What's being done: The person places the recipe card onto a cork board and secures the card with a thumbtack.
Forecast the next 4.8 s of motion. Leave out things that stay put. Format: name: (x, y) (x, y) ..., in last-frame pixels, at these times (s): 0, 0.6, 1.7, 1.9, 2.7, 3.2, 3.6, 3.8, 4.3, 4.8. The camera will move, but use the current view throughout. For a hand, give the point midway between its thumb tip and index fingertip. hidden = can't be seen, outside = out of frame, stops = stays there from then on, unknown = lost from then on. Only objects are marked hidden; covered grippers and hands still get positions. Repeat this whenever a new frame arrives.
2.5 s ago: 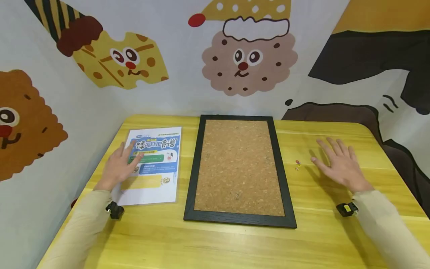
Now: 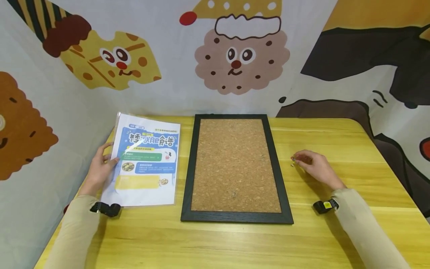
laminated recipe card: (145, 159) (146, 154) (155, 144) (156, 142) (184, 141) (204, 145) (212, 149) (220, 151) (228, 156) (234, 159)
teal thumbtack: hidden hidden (291, 154) (293, 152) (285, 138) (285, 122) (280, 108) (277, 104) (267, 102) (261, 114)
left hand: (114, 149) (114, 142) (119, 128) (120, 124) (153, 122) (175, 126) (186, 129) (192, 132) (202, 142) (207, 149)
right hand: (297, 159) (296, 160) (295, 154) (295, 153) (286, 137) (288, 121) (282, 108) (278, 103) (269, 102) (263, 113)

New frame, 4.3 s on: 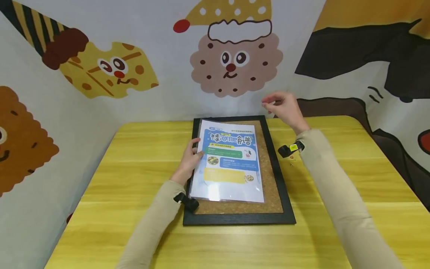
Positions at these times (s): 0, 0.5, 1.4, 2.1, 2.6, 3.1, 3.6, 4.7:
laminated recipe card: (227, 158) (233, 161) (236, 164) stops
teal thumbtack: (263, 103) (258, 114) (242, 129) (233, 134) (229, 132) (228, 130) stops
left hand: (201, 145) (206, 152) (209, 157) stops
right hand: (264, 103) (259, 113) (243, 129) (234, 135) (230, 132) (229, 131) stops

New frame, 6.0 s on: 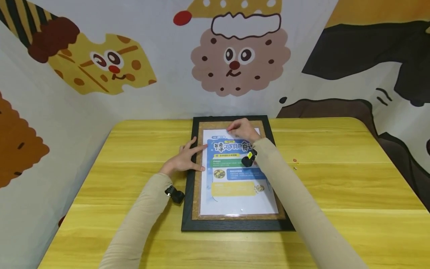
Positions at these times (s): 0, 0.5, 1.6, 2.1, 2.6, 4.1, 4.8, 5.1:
right hand: (229, 132) (229, 130) (229, 131) (229, 131) (230, 130) (234, 135) (247, 150) (256, 153)

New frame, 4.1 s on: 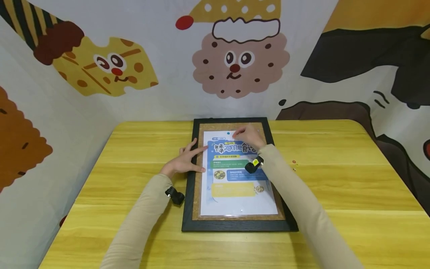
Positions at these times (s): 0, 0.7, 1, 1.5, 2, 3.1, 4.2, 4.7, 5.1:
right hand: (234, 137) (247, 151) (256, 154) (271, 158) (292, 161) (299, 164) (301, 164) (299, 160) (291, 162)

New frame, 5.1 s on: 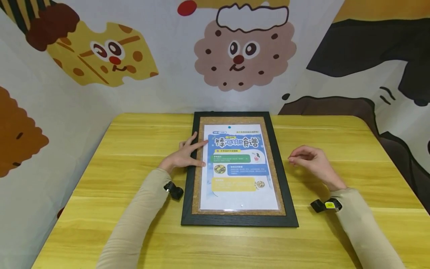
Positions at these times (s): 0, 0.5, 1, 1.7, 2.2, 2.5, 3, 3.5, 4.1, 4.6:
yellow thumbtack: (290, 159) (276, 155) (261, 151) (246, 152) (236, 154) (228, 153) (216, 153) (209, 155) (204, 158) (205, 158)
right hand: (293, 158) (278, 154) (262, 153) (246, 154) (234, 156) (227, 155) (215, 156) (208, 158) (204, 160) (204, 158)

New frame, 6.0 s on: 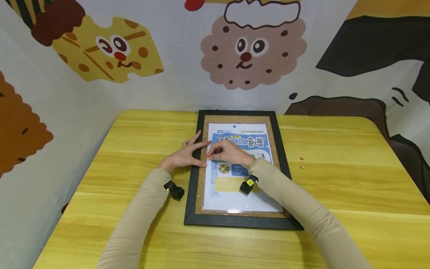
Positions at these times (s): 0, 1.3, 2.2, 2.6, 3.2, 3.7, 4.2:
right hand: (209, 158) (210, 160) (214, 157) (224, 155) (237, 156) (251, 150) (264, 150)

